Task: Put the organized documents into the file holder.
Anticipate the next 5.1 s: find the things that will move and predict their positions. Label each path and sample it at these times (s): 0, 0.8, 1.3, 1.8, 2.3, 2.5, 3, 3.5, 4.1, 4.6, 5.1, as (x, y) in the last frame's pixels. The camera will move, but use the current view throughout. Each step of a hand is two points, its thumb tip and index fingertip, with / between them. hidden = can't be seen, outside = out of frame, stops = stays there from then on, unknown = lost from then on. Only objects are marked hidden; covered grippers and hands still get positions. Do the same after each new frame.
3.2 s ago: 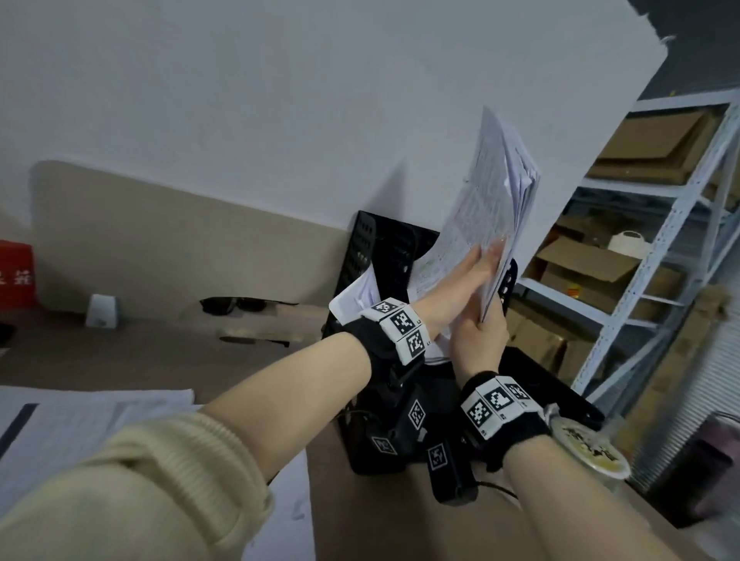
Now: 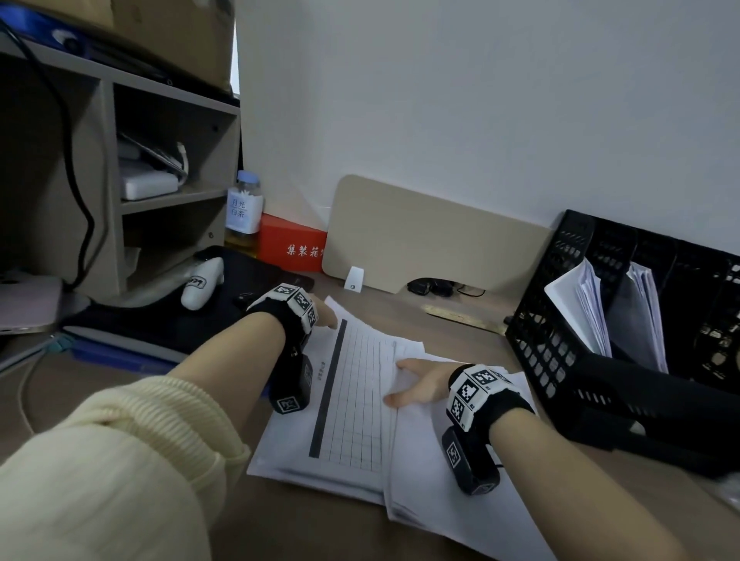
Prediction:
stack of table forms with a dark stripe: (341, 399) (356, 324) (423, 238) (469, 255) (471, 302) (464, 300) (731, 243) outside outside (707, 289) (693, 282)
left hand: (329, 323)/(310, 312) (373, 257)/(355, 258) (402, 177)/(386, 203) (439, 199)/(435, 212) (455, 259)/(436, 277) (452, 290)/(425, 306) (604, 214)/(570, 161) outside outside (721, 312)/(724, 338) (705, 287)/(690, 293)
right hand: (382, 398)/(401, 361) (398, 393)/(411, 357) (437, 313)/(471, 298) (501, 290)/(512, 288) (491, 324)/(497, 311) (484, 331)/(487, 313) (698, 292)/(701, 294) outside outside (707, 317)/(695, 330) (713, 286)/(715, 289)

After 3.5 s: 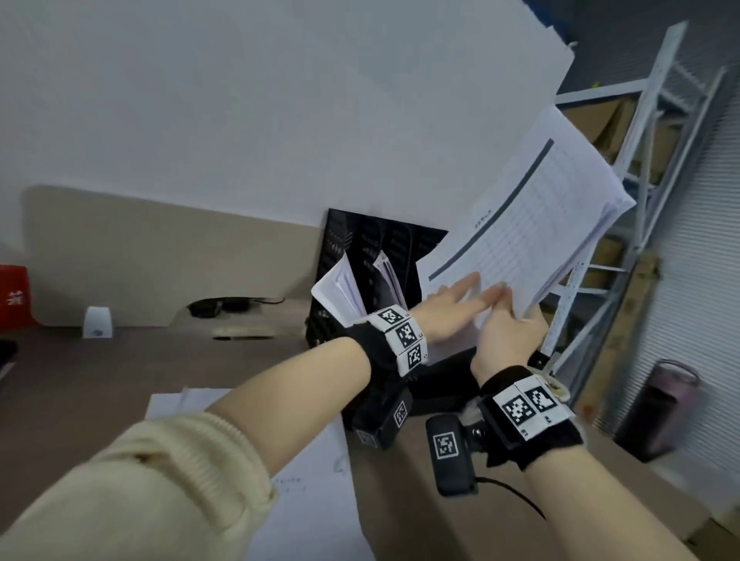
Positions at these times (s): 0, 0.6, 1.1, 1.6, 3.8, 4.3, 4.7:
stack of table forms with a dark stripe: (526, 226) (444, 227) (433, 268) (413, 264) (428, 298) stops
stack of contract papers with a title page: (301, 486) (301, 486) (301, 486) (301, 486) (234, 502) (230, 493) (222, 460)
left hand: (509, 286)/(479, 272) (455, 267)/(457, 273) (440, 282)/(448, 301) (416, 269)/(414, 274) (196, 437)/(173, 431) (223, 411)/(212, 396) (206, 380)/(205, 351)
right hand: (504, 286)/(509, 273) (454, 268)/(447, 259) (436, 286)/(431, 299) (424, 265)/(430, 266) (248, 426)/(271, 406) (242, 429)/(265, 406) (263, 392)/(301, 369)

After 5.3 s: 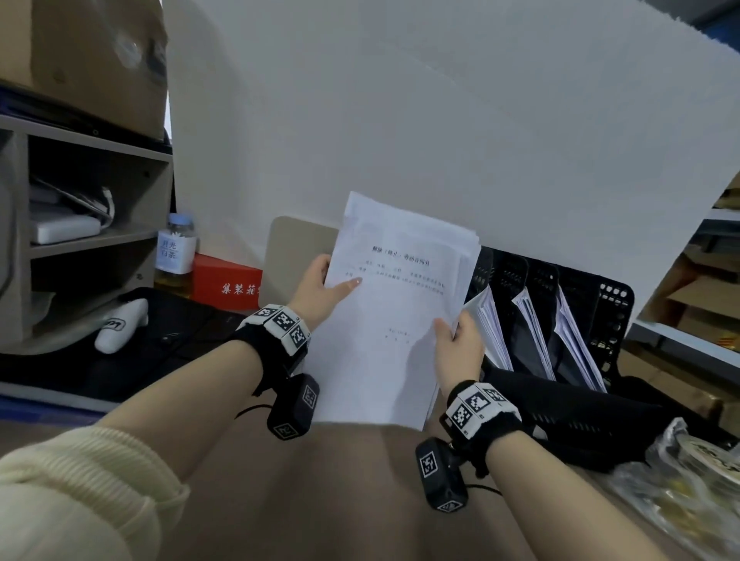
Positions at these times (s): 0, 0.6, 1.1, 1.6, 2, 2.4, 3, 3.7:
stack of contract papers with a title page: (387, 315) (391, 328) (391, 331) (417, 310) (511, 286) (693, 322) (703, 296) (595, 307)
left hand: (358, 279)/(347, 267) (369, 327)/(366, 321) (363, 331)/(359, 325) (377, 298)/(377, 294) (466, 263)/(459, 266) (613, 323)/(600, 282) (717, 342)/(709, 336) (636, 324)/(634, 319)
right hand: (440, 322)/(446, 337) (411, 347)/(408, 348) (415, 341)/(412, 351) (432, 341)/(436, 335) (526, 329)/(530, 326) (701, 365)/(685, 384) (719, 342)/(699, 338) (639, 339)/(628, 345)

